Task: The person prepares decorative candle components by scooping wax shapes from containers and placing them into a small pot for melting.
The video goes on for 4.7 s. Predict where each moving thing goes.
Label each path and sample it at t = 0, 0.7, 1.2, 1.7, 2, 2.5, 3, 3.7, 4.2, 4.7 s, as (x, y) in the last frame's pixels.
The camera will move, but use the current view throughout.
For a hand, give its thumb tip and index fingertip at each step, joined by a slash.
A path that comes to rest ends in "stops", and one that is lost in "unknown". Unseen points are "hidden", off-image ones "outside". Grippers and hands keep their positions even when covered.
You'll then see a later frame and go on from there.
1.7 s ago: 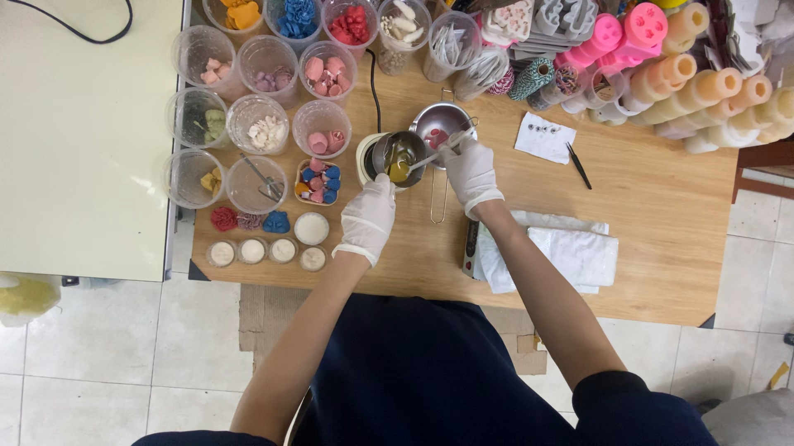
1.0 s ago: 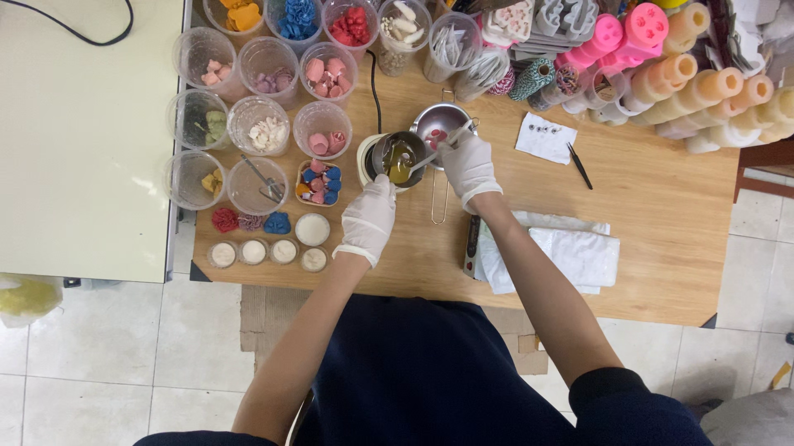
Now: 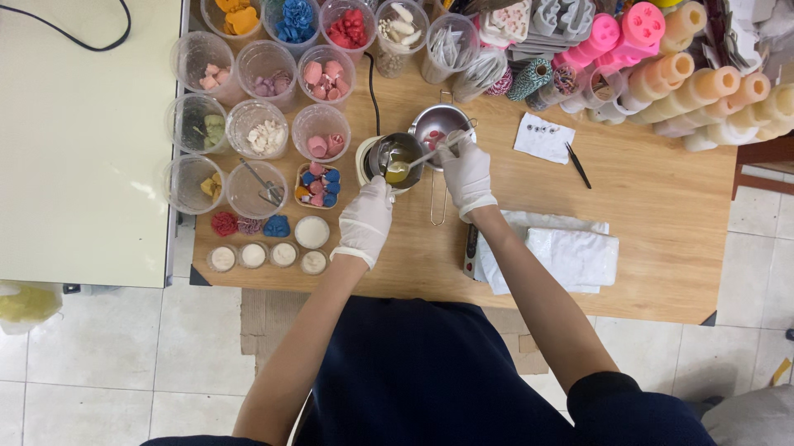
white plastic spoon: (432, 152) (433, 151) (430, 149) (440, 149) (445, 148) (453, 144) (449, 154) (442, 184) (419, 178) (273, 138)
left hand: (389, 192)/(381, 191) (387, 192)/(381, 191) (387, 192)/(381, 192) (382, 193)/(378, 194) (381, 195)/(378, 192) (369, 182)/(363, 187) (373, 187)/(363, 194) (369, 236)/(340, 243) (269, 309)/(240, 299) (85, 171)/(89, 168)
right hand: (438, 146)/(444, 144) (439, 144)/(444, 141) (438, 142)/(440, 139) (444, 134)/(447, 147) (450, 131)/(451, 145) (469, 129)/(462, 142) (464, 142)/(458, 150) (442, 192)/(438, 179) (442, 195)/(439, 183) (283, 145)/(282, 139)

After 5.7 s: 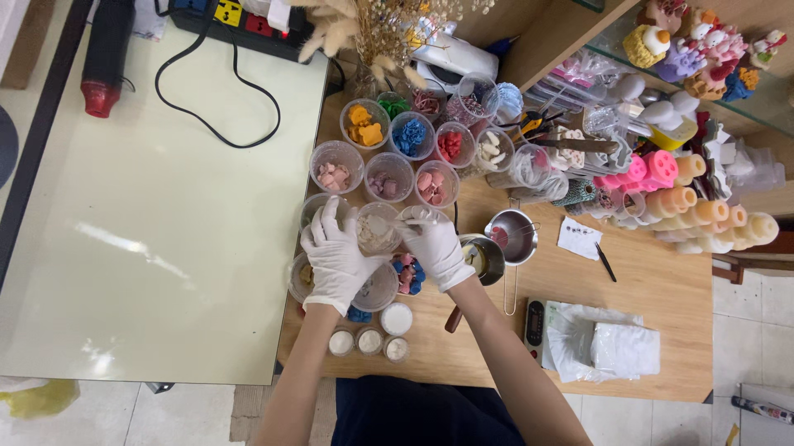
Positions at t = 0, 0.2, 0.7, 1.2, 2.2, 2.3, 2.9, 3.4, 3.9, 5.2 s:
white plastic spoon: (407, 223) (410, 223) (411, 227) (413, 241) (393, 215) (389, 220) (402, 221) (409, 220) (417, 189) (391, 242)
left hand: (389, 259)/(350, 206) (390, 255)/(352, 204) (345, 206)/(358, 198) (345, 193)/(366, 163) (375, 259)/(355, 214) (375, 259)/(355, 217) (373, 258)/(357, 217) (374, 261)/(356, 211) (376, 260)/(373, 204) (374, 258)/(372, 203)
right hand: (398, 223)/(402, 219) (402, 226)/(402, 217) (405, 231)/(408, 223) (405, 243)/(406, 236) (380, 218)/(375, 208) (380, 222)/(373, 211) (399, 228)/(387, 220) (407, 227)/(406, 217) (402, 202)/(407, 201) (386, 237)/(386, 228)

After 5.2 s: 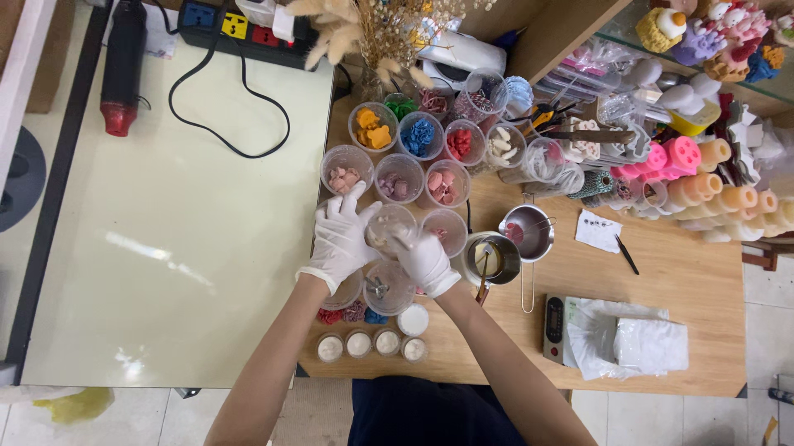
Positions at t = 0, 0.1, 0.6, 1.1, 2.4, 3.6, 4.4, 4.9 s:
white plastic spoon: (399, 242) (402, 239) (420, 216) (407, 233) (423, 210) (422, 215) (429, 213) (430, 217)
right hand: (394, 237)/(394, 229) (396, 239)/(397, 233) (410, 219)/(412, 214) (401, 229)/(395, 219) (425, 216)/(420, 210) (411, 219)/(407, 217) (417, 220)/(413, 220) (421, 226)/(414, 225)

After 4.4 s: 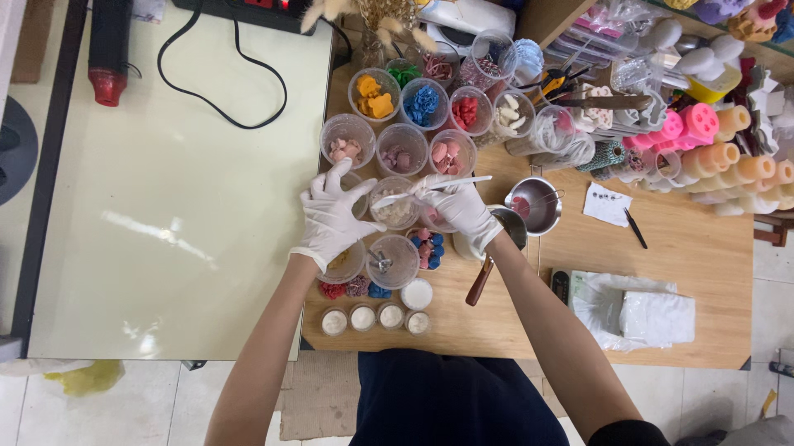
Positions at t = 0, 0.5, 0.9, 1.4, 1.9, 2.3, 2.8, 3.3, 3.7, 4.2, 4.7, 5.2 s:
white plastic spoon: (431, 188) (431, 192) (448, 194) (434, 209) (443, 198) (426, 190) (423, 206) (427, 214) (492, 276) (546, 286) (585, 274) (591, 252)
clear cup of white wax chunks: (395, 204) (395, 204) (395, 204) (395, 204) (395, 204) (395, 204) (401, 206) (401, 203) (452, 233) (558, 251) (560, 273) (553, 249)
left hand: (383, 233)/(374, 183) (383, 236)/(376, 184) (379, 227)/(375, 186) (376, 208)/(375, 185) (379, 206)/(377, 184) (393, 218)/(375, 177) (411, 246)/(389, 169) (413, 235)/(382, 170) (462, 250)/(416, 187) (548, 252)/(509, 197) (553, 286)/(500, 223) (550, 273)/(501, 199)
right hand: (418, 195)/(414, 195) (422, 201)/(415, 200) (437, 203)/(431, 199) (424, 214)/(416, 213) (430, 202)/(427, 196) (425, 203)/(418, 193) (413, 209)/(422, 199) (434, 218)/(430, 211) (490, 296)/(485, 272) (561, 311)/(542, 295) (594, 305)/(602, 300) (614, 247)/(595, 245)

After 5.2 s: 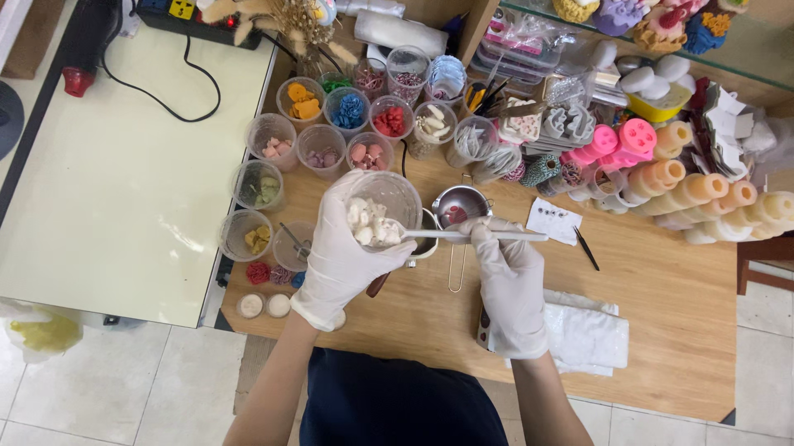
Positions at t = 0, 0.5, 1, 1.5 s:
white plastic spoon: (459, 234) (469, 227) (473, 224) (478, 244)
clear cup of white wax chunks: (381, 211) (394, 218) (399, 217) (364, 208)
left hand: (411, 247)/(359, 173) (416, 254)/(380, 187) (417, 248)/(388, 188) (387, 237)/(348, 181)
right hand: (479, 229)/(465, 228) (487, 221)/(475, 222) (491, 219)/(481, 220) (497, 243)/(487, 241)

